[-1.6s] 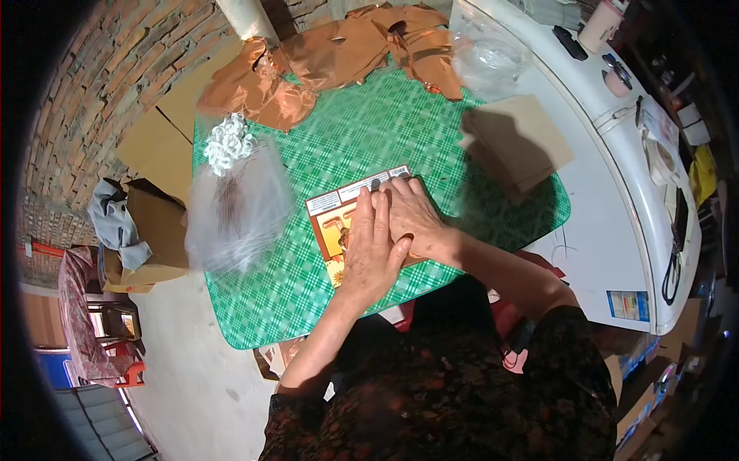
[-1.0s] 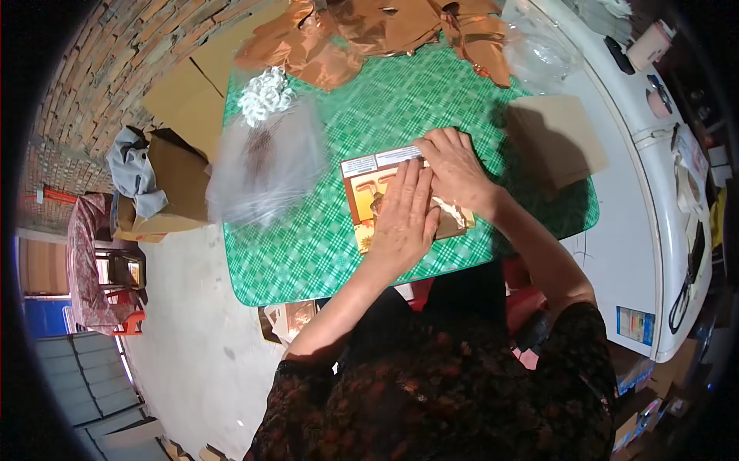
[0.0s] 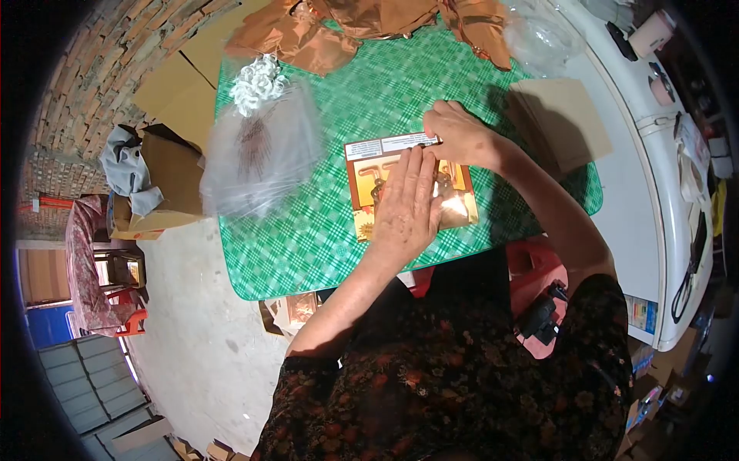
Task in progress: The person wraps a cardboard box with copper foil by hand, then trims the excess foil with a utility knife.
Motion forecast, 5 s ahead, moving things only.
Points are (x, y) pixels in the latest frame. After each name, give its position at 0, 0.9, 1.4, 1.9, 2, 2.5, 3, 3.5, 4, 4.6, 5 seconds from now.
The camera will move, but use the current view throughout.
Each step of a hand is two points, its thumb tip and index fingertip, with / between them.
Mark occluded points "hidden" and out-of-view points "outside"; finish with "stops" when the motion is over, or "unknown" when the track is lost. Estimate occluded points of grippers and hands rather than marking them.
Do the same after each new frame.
yellow printed FALL card: (409, 183) (410, 179) (420, 164) (415, 82) (408, 77) stops
left hand: (436, 200)/(428, 153) (438, 201)/(431, 160) (439, 201)/(427, 160) (438, 200)/(427, 161) (437, 200)/(427, 161) (428, 198)/(425, 158) (410, 185)/(403, 149) (381, 159)/(375, 146) (400, 163)/(388, 154) (412, 178)/(404, 167) (414, 178)/(404, 171)
right hand: (434, 145)/(434, 128) (442, 136)/(443, 127) (436, 106)/(437, 105) (442, 48)/(442, 35) (444, 96)/(439, 75) (442, 245)/(439, 196) (405, 259)/(413, 212) (408, 256)/(399, 203) stops

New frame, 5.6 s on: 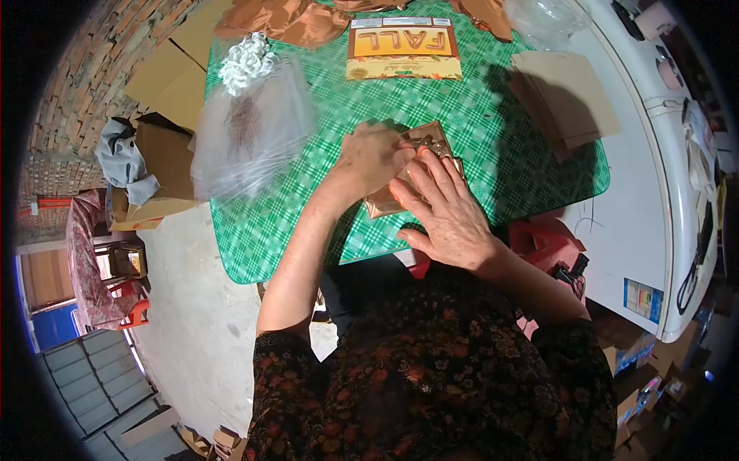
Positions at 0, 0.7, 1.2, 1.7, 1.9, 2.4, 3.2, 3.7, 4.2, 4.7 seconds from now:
left hand: (410, 154)/(399, 146) (417, 153)/(421, 134) (420, 148)/(409, 146) (412, 156)/(412, 142) (425, 153)/(428, 139) (423, 162)/(407, 155) (398, 161)/(398, 145) (393, 161)/(397, 149) (393, 162)/(395, 146) (397, 163)/(398, 142)
right hand: (402, 234)/(394, 182) (401, 236)/(396, 182) (402, 237)/(394, 182) (401, 237)/(393, 183) (402, 236)/(393, 185) (401, 237)/(395, 185) (404, 235)/(395, 182) (444, 180)/(448, 147) (436, 166)/(441, 149) (422, 154)/(427, 153)

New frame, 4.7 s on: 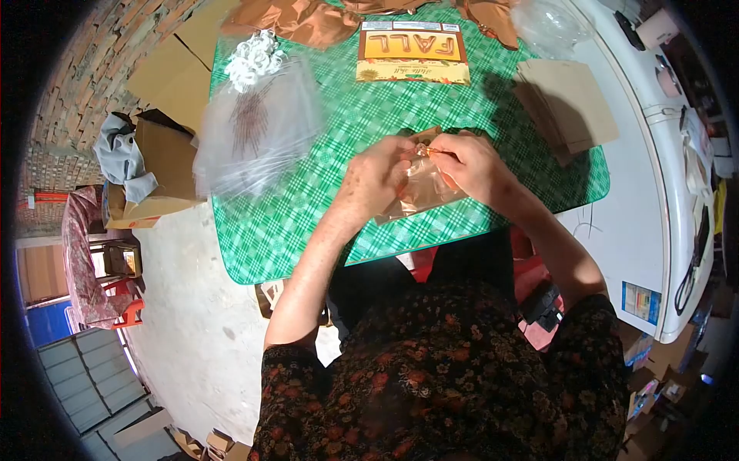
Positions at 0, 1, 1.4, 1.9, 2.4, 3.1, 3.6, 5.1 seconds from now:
left hand: (407, 164)/(408, 143) (415, 158)/(403, 153) (415, 159)/(409, 150) (414, 168)/(411, 152) (416, 163)/(413, 152) (417, 165)/(412, 155) (416, 165)/(411, 151) (376, 154)/(371, 146)
right hand: (433, 156)/(437, 155) (463, 177)/(468, 153) (457, 186)/(465, 163) (456, 181)/(461, 169) (457, 177)/(460, 170) (445, 210)/(452, 163) (443, 210)/(450, 162) (394, 226)/(390, 174)

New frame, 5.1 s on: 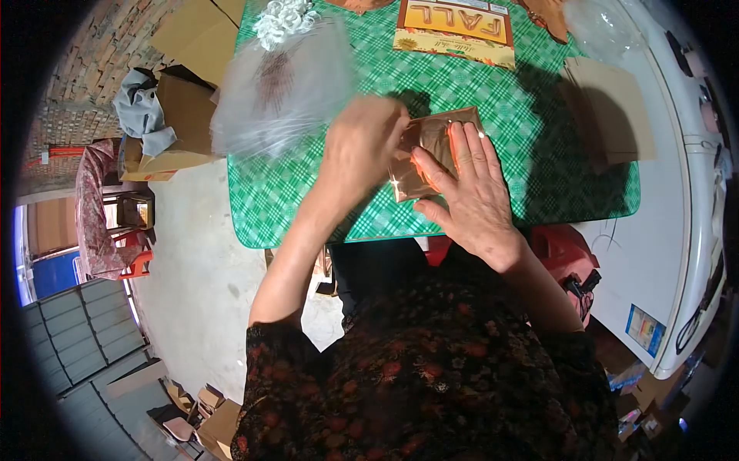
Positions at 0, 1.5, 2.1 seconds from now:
left hand: (407, 127)/(402, 118) (429, 137)/(416, 124) (417, 144)/(408, 138)
right hand: (416, 206)/(419, 151) (423, 196)/(423, 143) (430, 198)/(424, 145)

